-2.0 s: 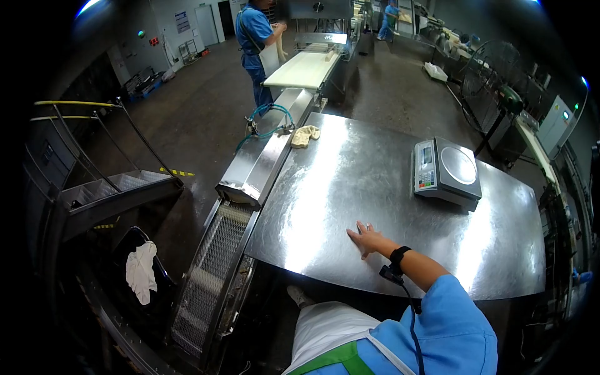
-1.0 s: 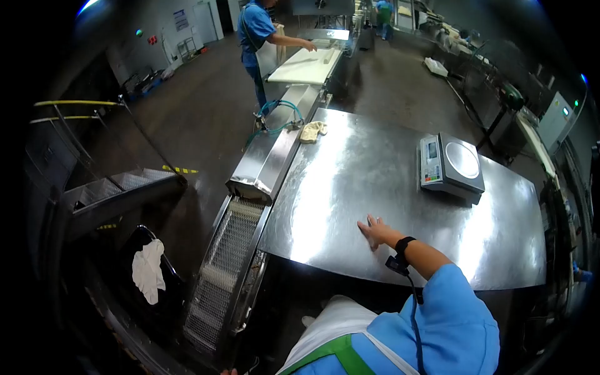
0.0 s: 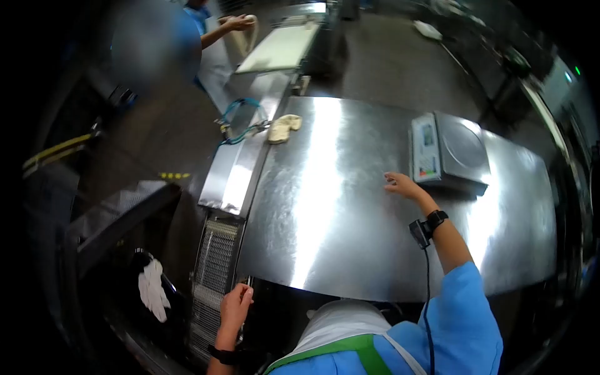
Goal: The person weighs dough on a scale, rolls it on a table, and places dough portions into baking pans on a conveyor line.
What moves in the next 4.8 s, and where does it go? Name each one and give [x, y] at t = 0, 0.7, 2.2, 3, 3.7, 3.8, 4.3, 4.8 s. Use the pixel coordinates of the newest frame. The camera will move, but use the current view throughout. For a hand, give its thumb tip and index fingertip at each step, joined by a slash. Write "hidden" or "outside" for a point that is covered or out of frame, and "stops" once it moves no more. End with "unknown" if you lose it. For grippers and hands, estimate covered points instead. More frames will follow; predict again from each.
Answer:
long pale dough log: hidden [459, 155] [459, 155] [459, 155] [465, 146] [446, 148] [322, 252] [316, 194]
left hand: [248, 291]/[247, 293] [202, 338]/[203, 335] [288, 292]/[288, 292] [289, 294]/[285, 289] [286, 291]/[279, 279] [297, 279]/[282, 257] [278, 267]/[278, 249] [278, 191]/[273, 176]
right hand: [384, 188]/[384, 177] [208, 122]/[222, 90] [505, 168]/[511, 162] [491, 149]/[492, 129] [469, 149]/[461, 137] [459, 161]/[445, 146] [353, 263]/[350, 245] [344, 182]/[345, 166]

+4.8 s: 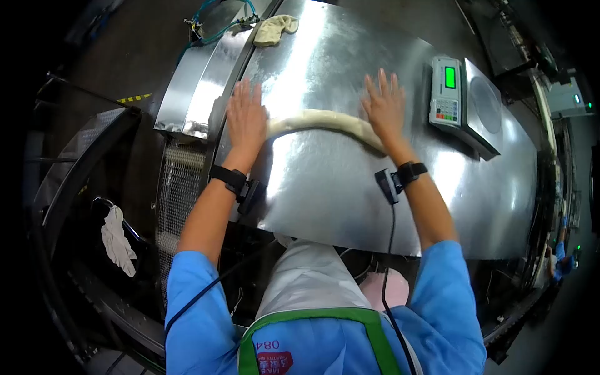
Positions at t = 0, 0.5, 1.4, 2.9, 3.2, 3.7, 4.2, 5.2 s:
long pale dough log: [321, 119] [315, 115] [252, 104] [317, 116] [356, 176] [329, 139] [327, 129] [337, 114]
long pale dough log: hidden hidden hidden hidden hidden hidden [181, 145] [183, 177]
left hand: [268, 110]/[263, 89] [261, 145]/[265, 125] [220, 166]/[207, 146] [288, 157]/[283, 132] [301, 228]/[321, 216] [280, 168]/[288, 152] [259, 133]/[255, 115] [185, 168]/[180, 163]
right hand: [360, 109]/[366, 89] [364, 134]/[355, 120] [271, 88]/[272, 74] [326, 110]/[322, 92] [384, 203]/[386, 185] [346, 153]/[354, 131] [323, 112]/[327, 96] [346, 132]/[331, 109]

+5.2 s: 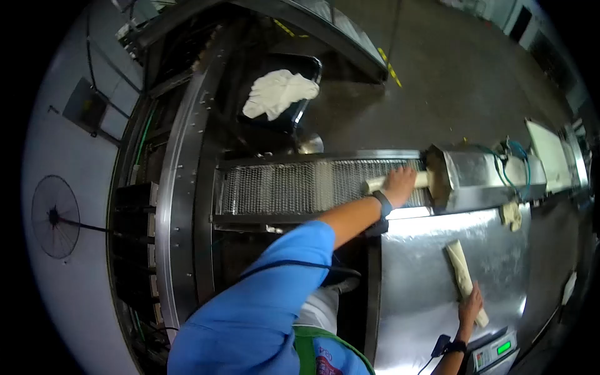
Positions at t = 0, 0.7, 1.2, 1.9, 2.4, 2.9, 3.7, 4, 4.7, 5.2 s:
long pale dough log: [465, 283] [449, 279] [459, 282] [473, 260] [291, 140] [119, 111] [124, 187] [116, 197] [114, 199] [115, 208]
long pale dough log: [398, 182] [385, 199] [343, 196] [137, 114] [130, 146] [126, 171] [120, 213] [108, 227] stops
long pale dough log: hidden hidden hidden [425, 185] [425, 185] [407, 184] [376, 183] [354, 177] [112, 139] [114, 183]
black multi-slot baking pan: hidden hidden hidden [133, 115] [133, 115] [126, 147] [132, 166] [117, 183] stops
left hand: [409, 184]/[411, 176] [376, 201]/[379, 200] [339, 183]/[352, 176] [119, 110]/[132, 102] [129, 135]/[136, 137] [128, 179]/[130, 173] [127, 203]/[125, 201] [135, 205]/[134, 201] [144, 202]/[140, 196] [137, 217]/[135, 208]
right hand: [462, 299]/[476, 283] [456, 292]/[474, 285] [452, 312]/[459, 305] [470, 282]/[472, 256] [267, 149]/[282, 138] [98, 127]/[108, 120] [383, 189]/[376, 167] [376, 180]/[371, 162] [87, 146]/[96, 136] [292, 191]/[289, 177]

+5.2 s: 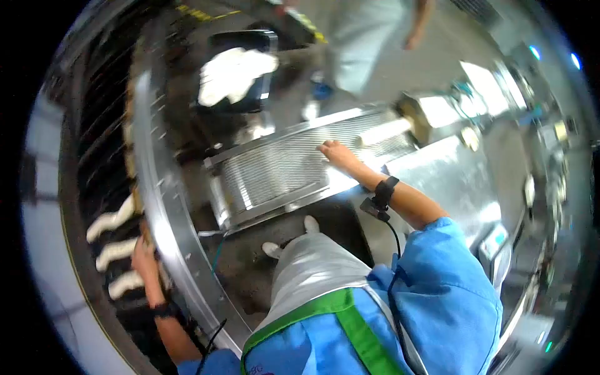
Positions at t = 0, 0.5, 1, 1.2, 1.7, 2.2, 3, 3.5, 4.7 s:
long pale dough log: [118, 251] [118, 251] [118, 251] [118, 251] [120, 241] [130, 289] stops
long pale dough log: [128, 282] [128, 282] [122, 277] [126, 274] [143, 320] stops
long pale dough log: [384, 131] [370, 135] [220, 119] [85, 143] [100, 177] [91, 176] [103, 210] stops
long pale dough log: hidden hidden hidden hidden hidden [368, 114] [379, 127] [358, 121] [111, 194]
left hand: [151, 245]/[143, 236] [146, 232]/[142, 228] [155, 253]/[138, 240] [151, 272]/[136, 260] [128, 246]/[118, 234] [119, 166]/[124, 167] [155, 226]/[143, 216] [157, 230]/[137, 220] [108, 198]/[108, 202]
right hand: [329, 157]/[322, 146] [395, 126]/[392, 117] [229, 106]/[231, 101] [88, 141]/[96, 129] [126, 140]/[129, 134] [330, 159]/[329, 159] [406, 122]/[402, 112] [364, 125]/[358, 117] [193, 120]/[196, 122]

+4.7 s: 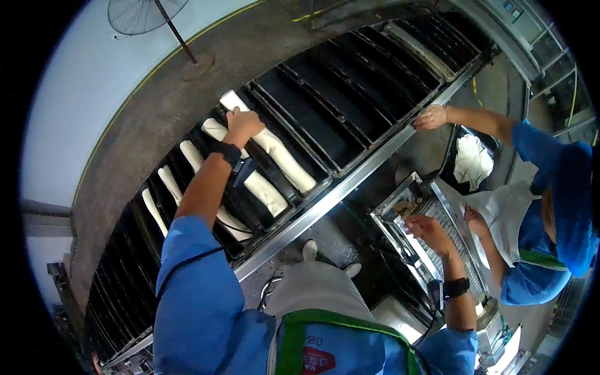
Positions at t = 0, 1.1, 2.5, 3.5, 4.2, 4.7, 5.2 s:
long pale dough log: hidden [487, 290] [447, 76] [392, 93] stops
long pale dough log: hidden hidden hidden [506, 265] [483, 264] [513, 216] [460, 83]
black multi-slot baking pan: [352, 94] [352, 94] [352, 94] [442, 89] [439, 82] [430, 81] [435, 75]
left hand: [259, 126]/[253, 124] [433, 186]/[436, 173] [396, 124]/[389, 104] [429, 116]/[421, 114] [418, 122]/[401, 107] [414, 123]/[393, 103] [417, 132]/[397, 104]
right hand: [410, 226]/[406, 221] [472, 306]/[477, 305] [458, 78]/[455, 79] [475, 203]/[476, 195] [484, 279]/[488, 276] [510, 224]/[508, 221] [459, 97]/[462, 93]

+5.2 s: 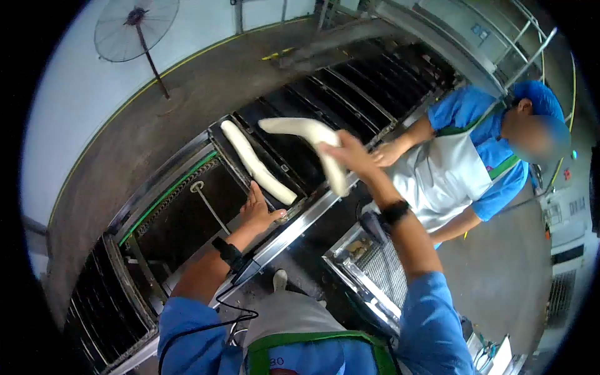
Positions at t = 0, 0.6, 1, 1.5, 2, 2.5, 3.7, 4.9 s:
long pale dough log: [254, 166] [254, 166] [254, 166] [259, 161] [268, 166] stops
long pale dough log: [317, 134] [293, 139] [287, 136] [297, 145] stops
long pale dough log: hidden [455, 321] [455, 321] [455, 321] [455, 321] [418, 294] [313, 135] [254, 159]
long pale dough log: hidden hidden hidden hidden hidden hidden [467, 297] [448, 161]
black multi-slot baking pan: [305, 122] [318, 123] [319, 128] [322, 126] [320, 117] [311, 122] [320, 135] [270, 160]
left hand: [283, 213]/[251, 183] [286, 209]/[254, 180] [277, 208]/[246, 178] [284, 202]/[253, 172] [270, 186]/[243, 161] [268, 198]/[244, 166] [262, 204]/[266, 183] [273, 195]/[284, 189]
right hand: [325, 152]/[335, 141] [318, 171]/[324, 166] [299, 163]/[298, 155] [277, 189]/[278, 180] [373, 269]/[375, 262] [430, 310]/[435, 301] [405, 248]/[405, 242] [457, 174]/[446, 164]

